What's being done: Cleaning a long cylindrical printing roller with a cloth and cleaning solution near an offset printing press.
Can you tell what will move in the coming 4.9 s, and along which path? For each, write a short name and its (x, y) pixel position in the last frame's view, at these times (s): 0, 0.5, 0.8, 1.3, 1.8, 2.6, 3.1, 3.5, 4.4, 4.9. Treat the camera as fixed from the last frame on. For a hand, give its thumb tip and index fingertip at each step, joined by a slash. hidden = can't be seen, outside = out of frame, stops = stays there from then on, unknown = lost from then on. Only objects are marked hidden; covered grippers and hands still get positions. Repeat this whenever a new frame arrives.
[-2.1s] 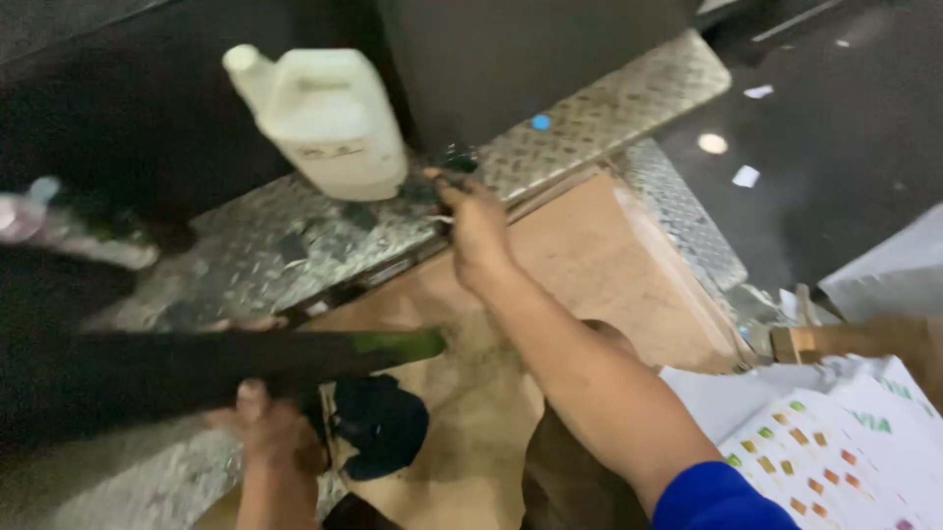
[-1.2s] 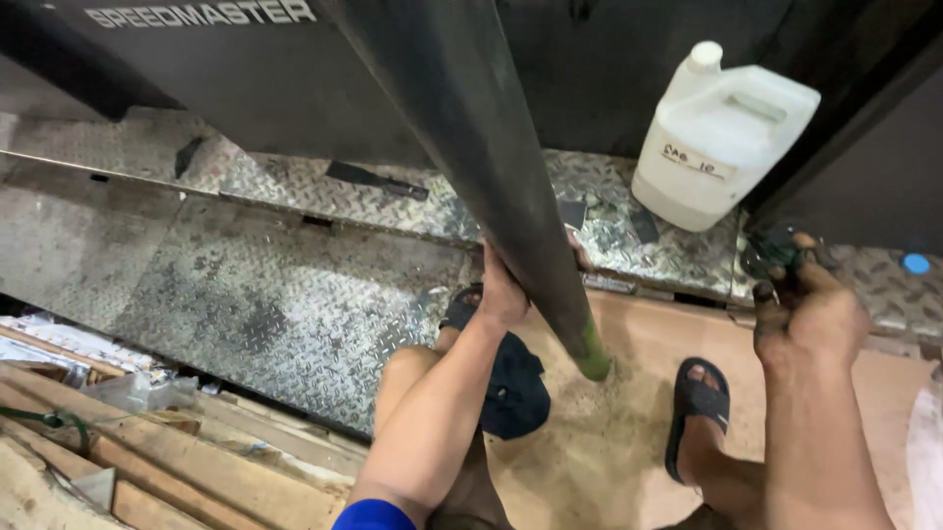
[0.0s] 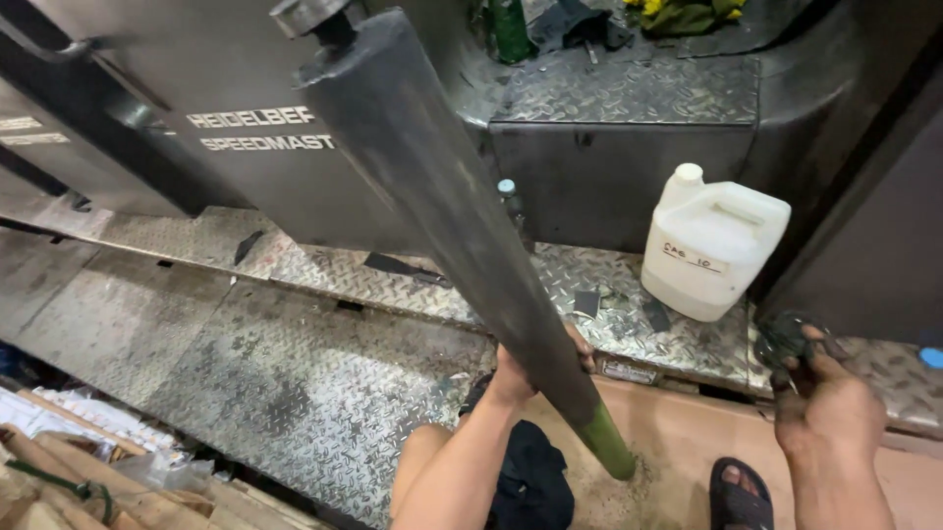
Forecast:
long black printing roller with green end: (471, 243) (477, 310) (493, 325) (523, 341) (557, 392) (545, 353) (486, 309) (492, 302) (492, 314) (513, 344)
small dark scrubbing pad: (788, 342) (851, 343) (797, 380) (731, 463) (744, 476) (754, 460) (864, 376) (801, 322) (839, 347) (652, 439)
left hand: (521, 328)/(579, 342) (529, 325)/(571, 357) (540, 325)/(577, 360) (520, 354)/(534, 361) (497, 356)/(501, 355) (568, 365)/(573, 347) (507, 323)/(557, 334) (520, 318)/(564, 329) (542, 330)/(571, 339) (542, 345)/(563, 356)
right hand: (824, 354)/(822, 336) (882, 351)/(890, 345) (873, 346)/(884, 333) (845, 477)/(837, 470) (733, 488)/(743, 488) (752, 473)/(755, 465) (873, 385)/(888, 381) (845, 347)/(820, 332) (819, 358)/(820, 345) (629, 434)/(637, 426)

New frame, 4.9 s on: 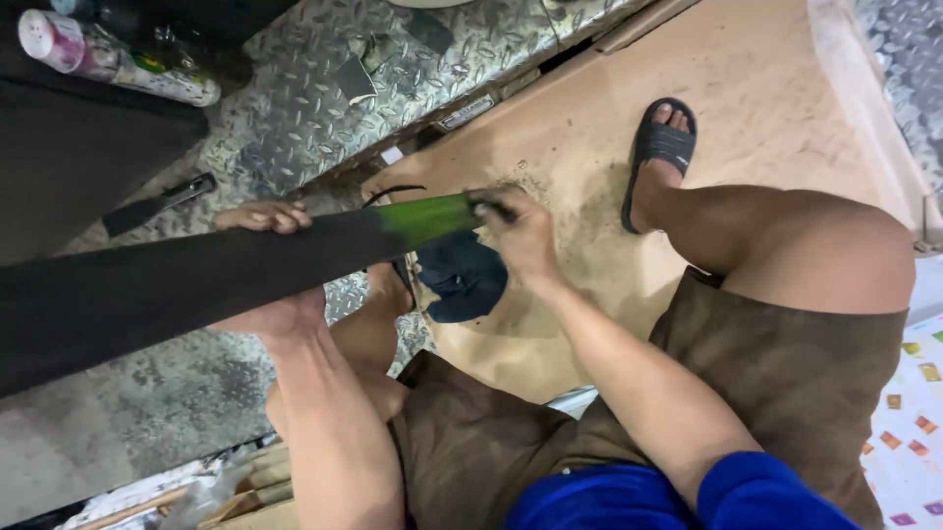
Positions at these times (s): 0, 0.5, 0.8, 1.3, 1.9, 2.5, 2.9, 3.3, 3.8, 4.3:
long black printing roller with green end: (228, 275) (224, 279) (216, 299) (222, 298) (239, 292) (229, 282) (215, 279) (220, 278) hidden hidden
small dark scrubbing pad: (488, 208) (463, 214) (439, 223) (450, 229) (468, 217) (432, 223) (472, 209) (403, 226) (444, 220) (459, 208)
left hand: (264, 245)/(313, 224) (250, 252)/(292, 233) (242, 265)/(281, 248) (227, 265)/(270, 253) (243, 264)/(276, 254) (240, 257)/(279, 246) (210, 276)/(267, 245) (217, 284)/(275, 252) unknown
right hand: (476, 210)/(477, 196) (458, 224)/(450, 226) (449, 225)/(432, 221) (459, 231)/(451, 231) (471, 226)/(459, 223) (451, 222)/(435, 227) (465, 216)/(462, 206) (438, 232)/(429, 237) (458, 230)/(440, 231) (460, 229)/(452, 228)

